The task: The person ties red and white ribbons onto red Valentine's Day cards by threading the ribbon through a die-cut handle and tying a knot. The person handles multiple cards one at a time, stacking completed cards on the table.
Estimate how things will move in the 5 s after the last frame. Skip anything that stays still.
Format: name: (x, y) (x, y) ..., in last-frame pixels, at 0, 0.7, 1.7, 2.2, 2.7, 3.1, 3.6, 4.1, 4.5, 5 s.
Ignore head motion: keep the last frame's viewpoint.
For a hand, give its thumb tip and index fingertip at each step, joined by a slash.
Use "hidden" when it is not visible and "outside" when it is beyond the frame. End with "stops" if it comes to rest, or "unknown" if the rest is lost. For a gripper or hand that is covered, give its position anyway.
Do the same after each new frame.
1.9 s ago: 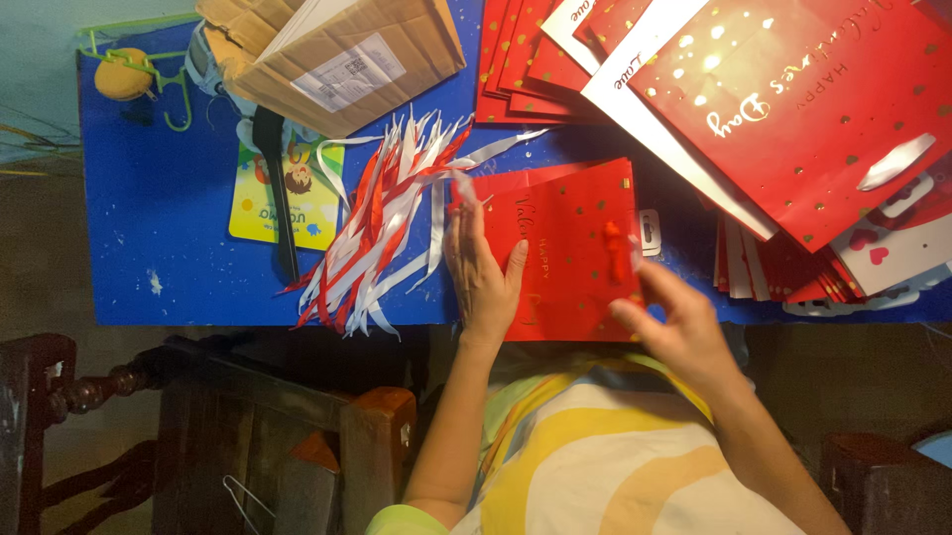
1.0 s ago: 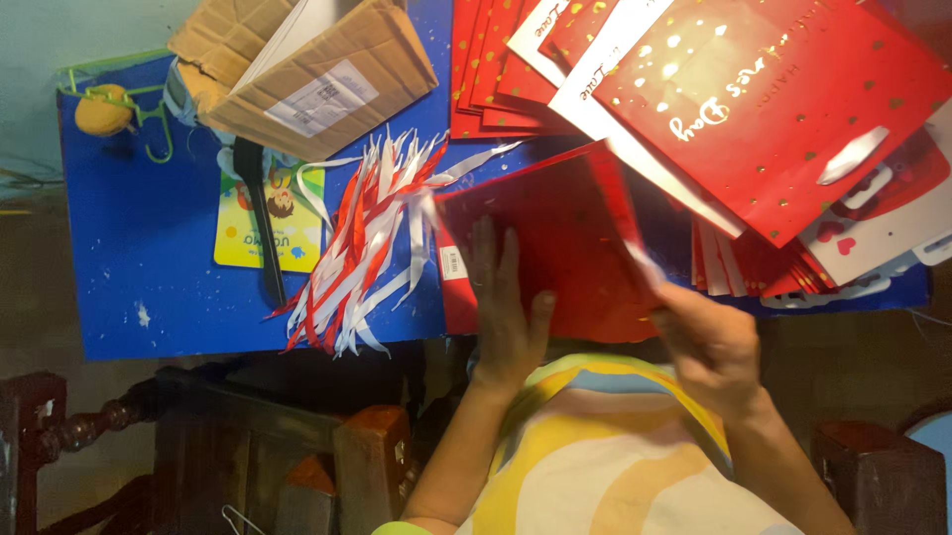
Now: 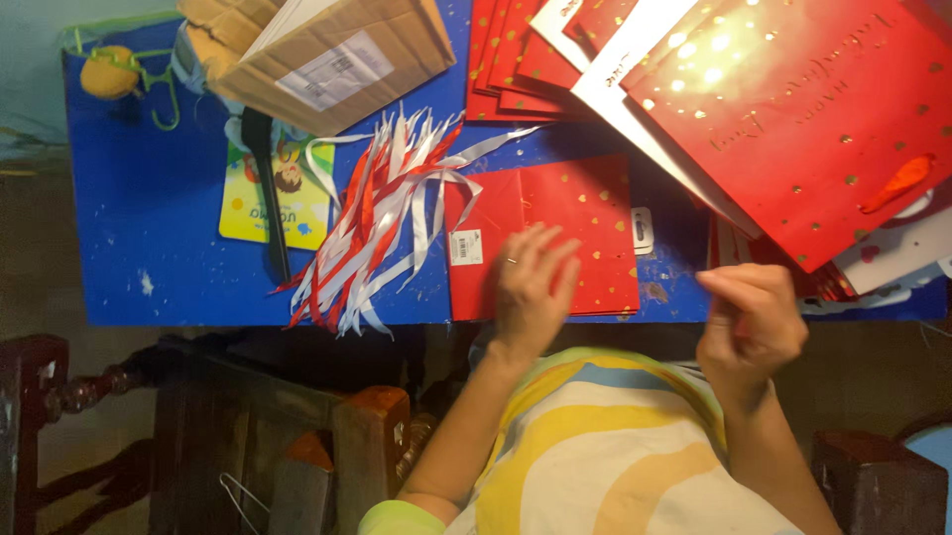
red Valentine's gift bag with red ribbon: (800, 116) (800, 116) (800, 116) (800, 116) (800, 116) (754, 59) (723, 21) outside (738, 3) (649, 13)
stack of red and white gift bags: (762, 119) (762, 119) (762, 119) (762, 119) (762, 119) (723, 78) (703, 43) (719, 22) (728, 23) (646, 37)
white ribbon: hidden (552, 249) (659, 267) (868, 395) (785, 301) (877, 129) (745, 196) (739, 239) (740, 254) (726, 241)
left hand: (573, 264)/(573, 241) (589, 252)/(591, 230) (589, 261)/(608, 240) (624, 269)/(594, 206) (623, 275)/(595, 204) (618, 276)/(601, 220) (725, 201)/(747, 124) (769, 162)/(786, 75) (694, 18)/outside (615, 36)/outside
right hand: (717, 280)/(710, 279) (628, 293)/(622, 271) (726, 295)/(731, 285) (879, 381)/(878, 375) (800, 265)/(807, 267) (808, 129)/(824, 128) (796, 120)/(802, 127) (774, 108)/(784, 106) (774, 56)/(783, 57) (716, 25)/(728, 29)

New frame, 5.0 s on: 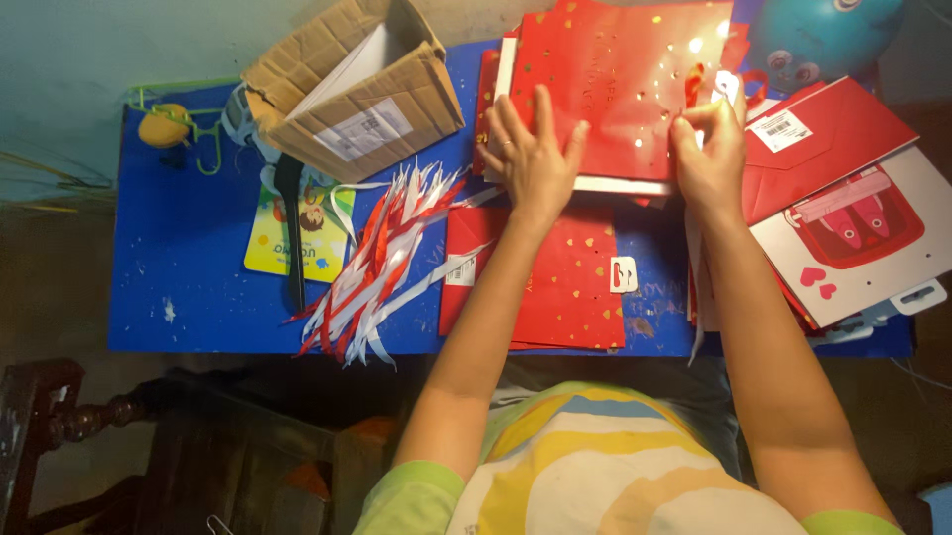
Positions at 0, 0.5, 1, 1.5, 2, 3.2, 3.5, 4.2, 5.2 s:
red Valentine's gift bag with red ribbon: (622, 92) (590, 77) (570, 135) stops
stack of red and white gift bags: (613, 110) (585, 97) (579, 144) stops
white ribbon: (695, 275) (678, 240) (645, 266) (648, 258) (635, 337) (572, 292) (572, 292) (537, 301) (528, 323)
left hand: (595, 109)/(538, 56) (694, 144)/(710, 63) (602, 240)/(600, 196) (607, 309)/(576, 263) (573, 296)/(571, 300) (551, 287)/(556, 276) (567, 292)/(573, 296) (515, 275)/(519, 281) (534, 275)/(535, 284)
right hand: (673, 102)/(683, 105) (684, 97)/(689, 103) (670, 250)/(670, 248) (645, 277)/(644, 271) (613, 307)/(610, 301) (605, 309)/(602, 295) (606, 301)/(597, 292) (602, 301)/(598, 289) (603, 303)/(601, 280)

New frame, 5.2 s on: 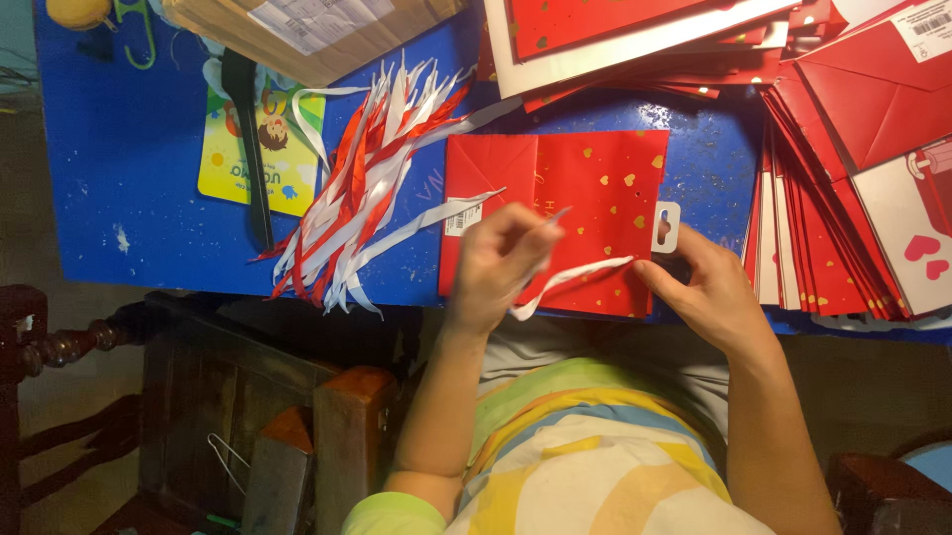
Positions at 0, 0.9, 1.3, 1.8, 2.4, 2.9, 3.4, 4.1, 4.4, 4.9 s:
white ribbon: (538, 294) (591, 267) (582, 269) (579, 232) (605, 204) (622, 222) (713, 177) (726, 185) (643, 232) (626, 252)
left hand: (551, 231)/(551, 242) (625, 206)/(613, 223) (627, 202)/(620, 231) (576, 196)/(587, 216) (575, 203)/(606, 198) (594, 211)/(611, 184) (618, 221)/(625, 195) (641, 260)/(622, 205) (619, 262)/(625, 203) (598, 291)/(621, 236)
right hand: (637, 267)/(637, 235) (659, 273)/(641, 206) (646, 210)/(642, 199) (696, 182)/(684, 187) (752, 172)/(739, 171) (776, 178)/(764, 174) (846, 182)/(827, 186) (876, 210)/(862, 203) (659, 253)/(653, 254) (662, 262)/(650, 249)

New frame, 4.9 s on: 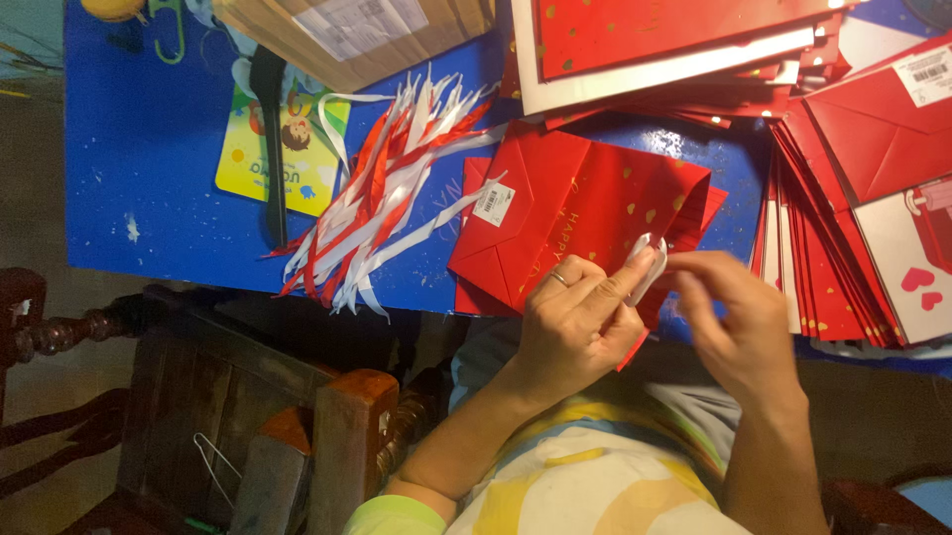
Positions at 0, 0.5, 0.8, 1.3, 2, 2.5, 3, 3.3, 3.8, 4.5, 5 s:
red Valentine's gift bag with white ribbons: (577, 235) (562, 251) (625, 247) (579, 259) (607, 246) stops
white ribbon: (647, 265) (650, 267) (709, 297) hidden hidden hidden hidden hidden hidden hidden hidden
white ribbon: (421, 233) (421, 233) (421, 233) (445, 175) (543, 296) (799, 348) (676, 303) (760, 365) (754, 367) (612, 275) (593, 270)
left hand: (619, 300)/(648, 247) (644, 337)/(656, 287) (489, 226)/(491, 209) (425, 202)/(422, 204) (665, 314)/(672, 301) (661, 324)/(656, 283) (638, 317)/(637, 282) (641, 326)/(635, 286) (632, 308)/(629, 300) (619, 292)/(617, 251) (577, 274)/(566, 234)
right hand: (679, 276)/(667, 263) (689, 262)/(700, 217) (760, 301)/(771, 249) (679, 346)/(649, 317) (716, 271)/(704, 259) outside (675, 317)/(680, 308) (649, 313)/(657, 305) (649, 315)/(658, 306) (653, 316)/(658, 312) (656, 316)/(656, 300)

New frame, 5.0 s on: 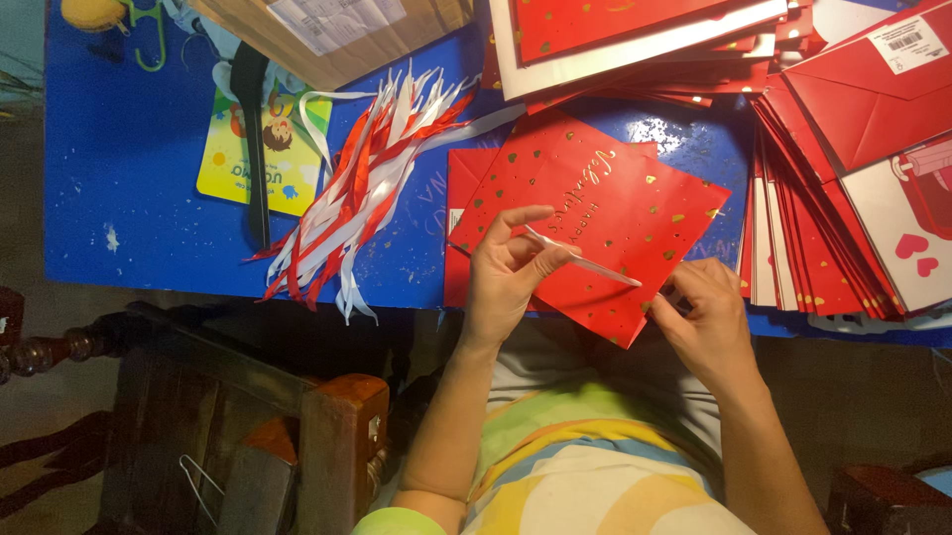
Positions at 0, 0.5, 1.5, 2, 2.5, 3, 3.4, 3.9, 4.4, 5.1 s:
white ribbon: (583, 262) (593, 267) (551, 297) (603, 284) (641, 267) (641, 268) (598, 212) (605, 231) (621, 232) (678, 226)
left hand: (563, 252)/(551, 213) (582, 265)/(567, 201) (566, 223)/(577, 212) (641, 227)/(639, 224) (659, 217)/(645, 212) (678, 218)/(674, 206) (578, 203)/(589, 176) (579, 202)/(609, 188) (579, 196)/(609, 185) (604, 214)/(621, 195)
right hand: (648, 297)/(647, 280) (664, 284)/(678, 243) (663, 284)/(687, 233) (703, 238)/(711, 192) (688, 237)/(692, 203) (683, 227)/(684, 212) (702, 217)/(694, 222) (770, 212)/(757, 215) (811, 225)/(792, 222) (921, 255)/(890, 250)

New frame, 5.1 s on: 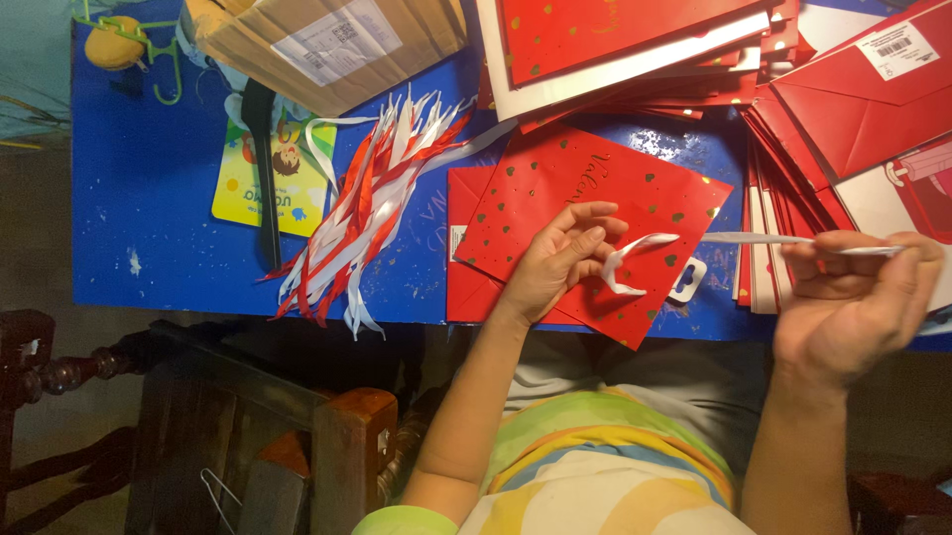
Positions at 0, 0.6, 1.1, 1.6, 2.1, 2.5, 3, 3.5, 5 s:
red Valentine's gift bag with white ribbons: (592, 233) (589, 232) (564, 231) (557, 236) (562, 241) (562, 243) (585, 243) (577, 235) (575, 15)
white ribbon: (669, 238) (798, 254) (653, 244) (602, 248) (645, 289) (626, 269) (639, 265) (625, 257) (647, 65)
left hand: (595, 230)/(612, 210) (676, 292)/(652, 232) (615, 270)/(612, 259) (590, 277)/(589, 272) (595, 284)/(591, 280) (594, 287)/(590, 279) (622, 301)/(619, 294) (615, 289)/(611, 287) (422, 192)/(414, 174)
right hand: (912, 261)/(881, 257) outside/(939, 291) (659, 258)/(685, 199) (610, 298)/(607, 256) (710, 299)/(712, 264) (628, 313)/(628, 292) (628, 323)/(636, 314) (702, 308)/(762, 260) (571, 212)/(582, 178)

